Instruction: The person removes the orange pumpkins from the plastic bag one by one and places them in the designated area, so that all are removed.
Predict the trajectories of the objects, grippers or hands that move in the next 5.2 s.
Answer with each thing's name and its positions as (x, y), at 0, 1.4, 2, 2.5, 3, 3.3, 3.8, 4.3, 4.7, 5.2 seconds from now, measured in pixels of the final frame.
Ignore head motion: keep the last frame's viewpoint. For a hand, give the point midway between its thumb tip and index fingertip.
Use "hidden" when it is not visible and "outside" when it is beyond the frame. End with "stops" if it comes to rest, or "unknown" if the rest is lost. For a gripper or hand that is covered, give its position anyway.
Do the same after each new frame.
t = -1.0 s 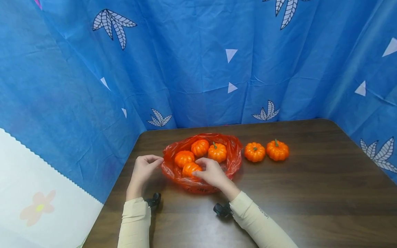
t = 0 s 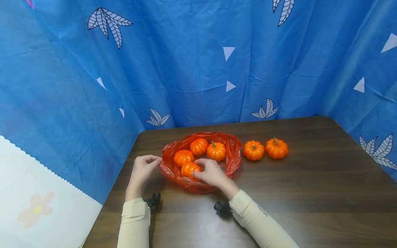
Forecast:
large orange pumpkin: (190, 170) (194, 166) (197, 162) (202, 157) (209, 148) (216, 142) (223, 140) (232, 136) (239, 134) (249, 131)
right hand: (192, 169) (196, 163) (201, 156) (205, 150) (215, 144) (224, 139) (232, 135) (242, 131) (250, 129) (261, 127)

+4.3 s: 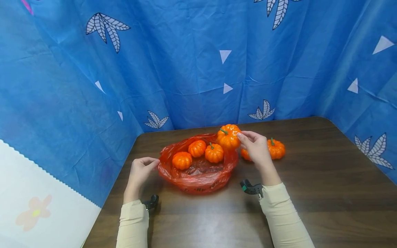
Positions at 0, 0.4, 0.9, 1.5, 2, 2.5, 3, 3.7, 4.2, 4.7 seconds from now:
large orange pumpkin: (230, 137) (236, 134) (245, 132) (259, 130) (269, 130) (278, 131) (286, 134) (295, 138) (299, 141) (298, 144)
right hand: (239, 132) (247, 130) (257, 128) (272, 127) (281, 126) (291, 129) (299, 132) (308, 138) (311, 142) (310, 145)

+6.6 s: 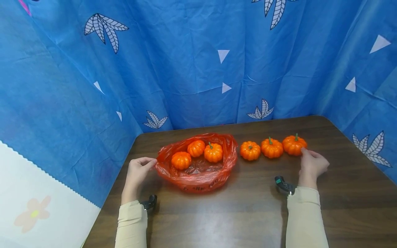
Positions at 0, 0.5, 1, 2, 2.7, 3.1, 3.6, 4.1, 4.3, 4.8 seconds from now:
right hand: (309, 148) (310, 141) (272, 133) (221, 143) (218, 148) (218, 151) (218, 153) stops

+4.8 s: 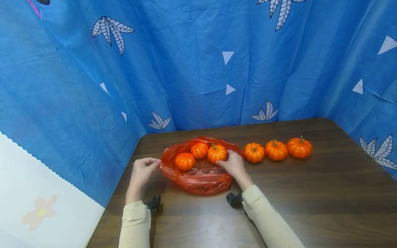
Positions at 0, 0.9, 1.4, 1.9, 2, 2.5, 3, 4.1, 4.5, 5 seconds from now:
medium orange pumpkin: (217, 154) (217, 154) (217, 154) (218, 155) (218, 155) (219, 155) (219, 155) (221, 155) (226, 154) (232, 154)
right hand: (222, 156) (221, 156) (222, 157) (223, 156) (223, 156) (224, 156) (225, 156) (228, 156) (233, 155) (239, 154)

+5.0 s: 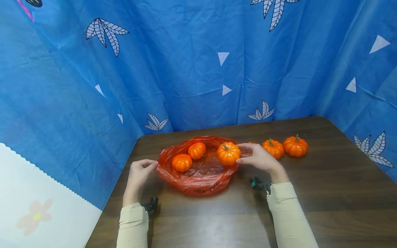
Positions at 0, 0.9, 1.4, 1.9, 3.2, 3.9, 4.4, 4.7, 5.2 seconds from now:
medium orange pumpkin: (229, 154) (242, 157) (251, 160) (255, 164) (257, 171) stops
right hand: (236, 154) (251, 156) (259, 159) (264, 163) (265, 169) (265, 169) (265, 168) (268, 166) (266, 157)

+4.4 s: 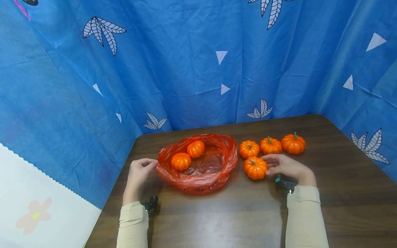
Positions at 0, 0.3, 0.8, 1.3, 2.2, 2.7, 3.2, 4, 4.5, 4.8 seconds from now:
right hand: (263, 166) (266, 164) (264, 155) (244, 149) (218, 141) (205, 141) (200, 144) (198, 147) stops

